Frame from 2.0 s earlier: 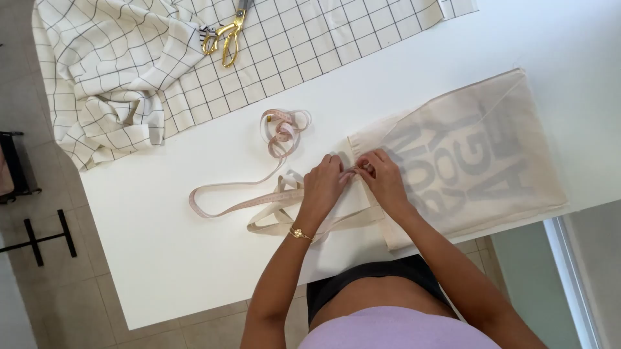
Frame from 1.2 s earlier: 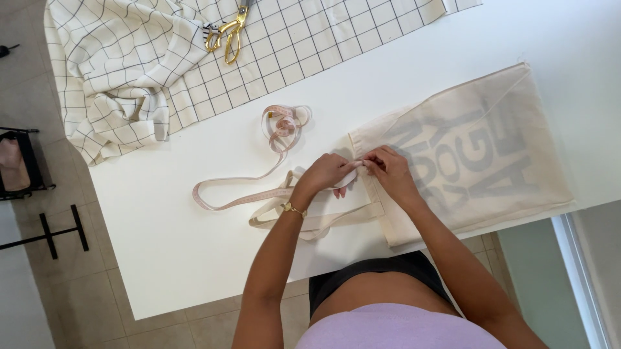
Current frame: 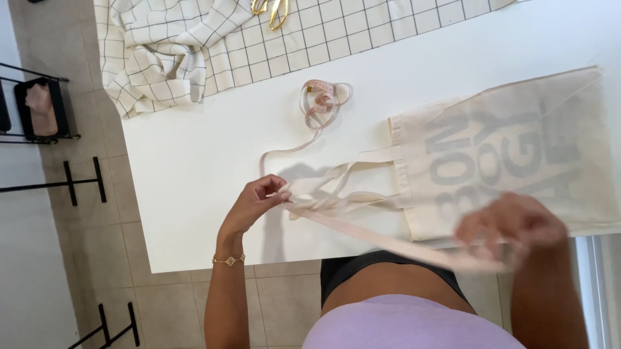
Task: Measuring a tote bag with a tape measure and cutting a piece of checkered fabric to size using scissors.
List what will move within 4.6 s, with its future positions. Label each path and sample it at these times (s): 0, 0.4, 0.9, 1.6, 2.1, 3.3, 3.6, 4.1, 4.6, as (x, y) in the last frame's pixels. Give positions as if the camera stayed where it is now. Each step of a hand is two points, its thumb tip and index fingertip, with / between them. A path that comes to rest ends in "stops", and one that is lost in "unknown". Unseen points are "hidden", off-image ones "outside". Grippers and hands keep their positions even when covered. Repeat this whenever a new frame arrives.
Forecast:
cream printed tote bag: (500, 160) (494, 156) (496, 156) (488, 156) (436, 159) (436, 156) (436, 161) (429, 169) (422, 175)
pink tape measure: (315, 141) (353, 182) (386, 217) (463, 237) (492, 182) (476, 171) (474, 161) (470, 158) (477, 166)
left hand: (287, 195)/(284, 197) (278, 179)/(281, 186) (268, 179)/(264, 170) (317, 169)/(324, 166) (255, 179)/(250, 149) (325, 213)/(326, 193) (319, 216)/(305, 213) (222, 202)/(218, 197) (212, 186)/(226, 197)

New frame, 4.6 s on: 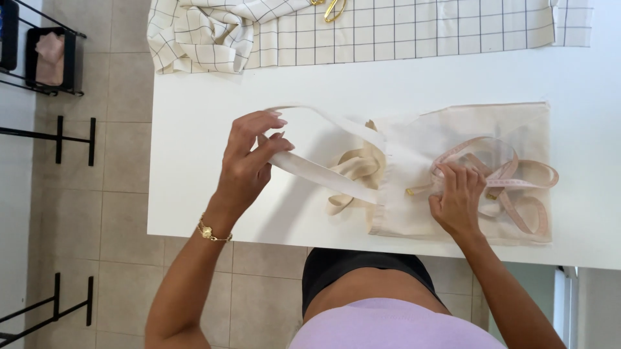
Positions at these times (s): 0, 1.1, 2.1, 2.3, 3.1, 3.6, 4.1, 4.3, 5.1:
pink tape measure: (503, 181) (471, 167) (269, 134) (264, 87) (295, 90) (303, 98) (300, 107) (296, 114) (274, 117)
left hand: (279, 134)/(290, 147) (258, 161)/(251, 151) outside outside (354, 140)/(354, 138) (367, 155)/(365, 157) (317, 159)/(315, 162) (283, 166)/(280, 167) (252, 173)/(250, 169)
right hand: (440, 194)/(439, 166) (377, 132)/(376, 130) unknown

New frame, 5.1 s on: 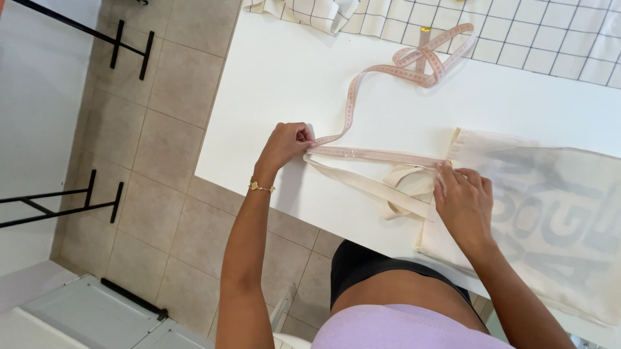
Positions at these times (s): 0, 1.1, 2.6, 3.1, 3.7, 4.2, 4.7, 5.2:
cream printed tote bag: (529, 228) (519, 219) (535, 214) (540, 216) (538, 210) (531, 210) stops
pink tape measure: (357, 97) (360, 79) (443, 203) (414, 184) (419, 197) (428, 206) stops
left hand: (313, 148)/(311, 143) (324, 164)/(332, 157) (317, 125)/(321, 122) (310, 139)/(315, 137) (309, 138)/(312, 137) (306, 141)/(308, 143) stops
right hand: (438, 182)/(438, 169) (330, 141)/(332, 142) (600, 286)/(589, 293) (412, 185)/(411, 168) (423, 206)/(421, 204) (437, 216)/(437, 216) stops

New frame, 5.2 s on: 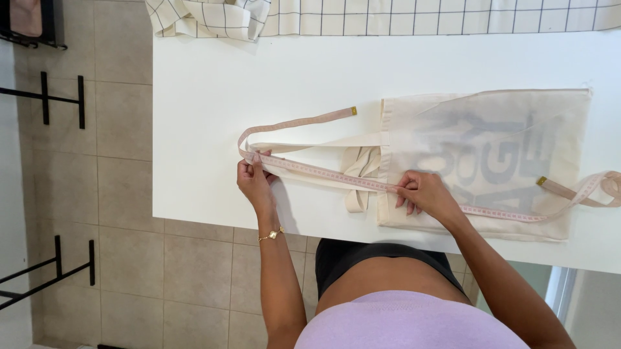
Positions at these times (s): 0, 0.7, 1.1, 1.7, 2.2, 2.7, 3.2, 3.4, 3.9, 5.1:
cream printed tote bag: (480, 163) (481, 165) (481, 163) (480, 162) (480, 163) (480, 165) (479, 163) (480, 165) (481, 166) (418, 153)
pink tape measure: (383, 187) (385, 188) (384, 187) (385, 186) (385, 188) (386, 189) (384, 188) (385, 189) (388, 189) (557, 165)
left hand: (256, 155)/(258, 158) (255, 156)/(257, 157) (256, 154)/(257, 157) (256, 154)/(258, 155) (256, 156)/(258, 157) (256, 156)/(257, 158) (256, 154)/(258, 157) (256, 155)/(258, 157) (258, 159)/(262, 162) (337, 170)/(327, 178)
right hand: (395, 193)/(399, 194) (396, 193)/(399, 195) (395, 193)/(398, 194) (397, 192)/(398, 194) (395, 194)/(397, 195) (395, 193)/(397, 194) (395, 193)/(398, 194) (395, 194)/(398, 195) (397, 193)/(399, 194) outside

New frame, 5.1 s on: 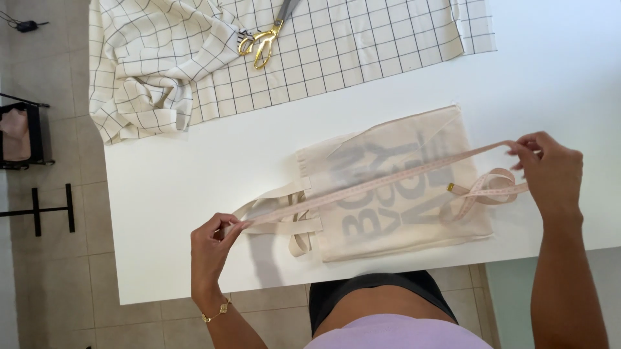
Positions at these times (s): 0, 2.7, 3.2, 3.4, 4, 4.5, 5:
cream printed tote bag: (396, 186) (396, 186) (396, 186) (396, 186) (396, 186) (396, 186) (309, 132)
pink tape measure: (408, 174) (375, 66) stops
white checkered fabric: (281, 58) outside outside outside (288, 9) (286, 19) (281, 22)
left hand: (246, 221)/(240, 229) (86, 88)/(87, 86) (12, 79)/outside outside (97, 111)/(90, 103) (162, 113)/(158, 112) (238, 154)/(225, 137)

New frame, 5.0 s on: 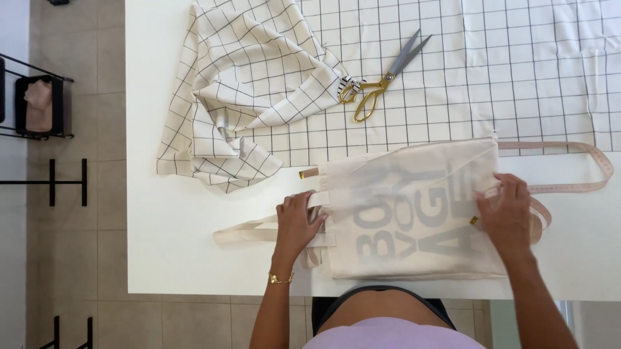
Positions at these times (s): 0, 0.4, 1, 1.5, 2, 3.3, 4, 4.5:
cream printed tote bag: (409, 210) (411, 218) (408, 222) (407, 218) (407, 226) (416, 223) (384, 233) (412, 227)
left hand: (325, 217)/(313, 196) (242, 215)/(247, 204) (239, 217)/(249, 219) (275, 208)/(272, 203) (219, 208)/(210, 198) (240, 221)/(235, 207) (354, 247)/(322, 204) (383, 228)/(373, 198)
right hand: (478, 196)/(496, 176) (479, 205)/(498, 187) (480, 208)/(497, 188) (482, 206)/(497, 187) (482, 205)/(497, 185) (428, 220)/(431, 200) (389, 252)/(390, 222) (457, 241)/(464, 228)

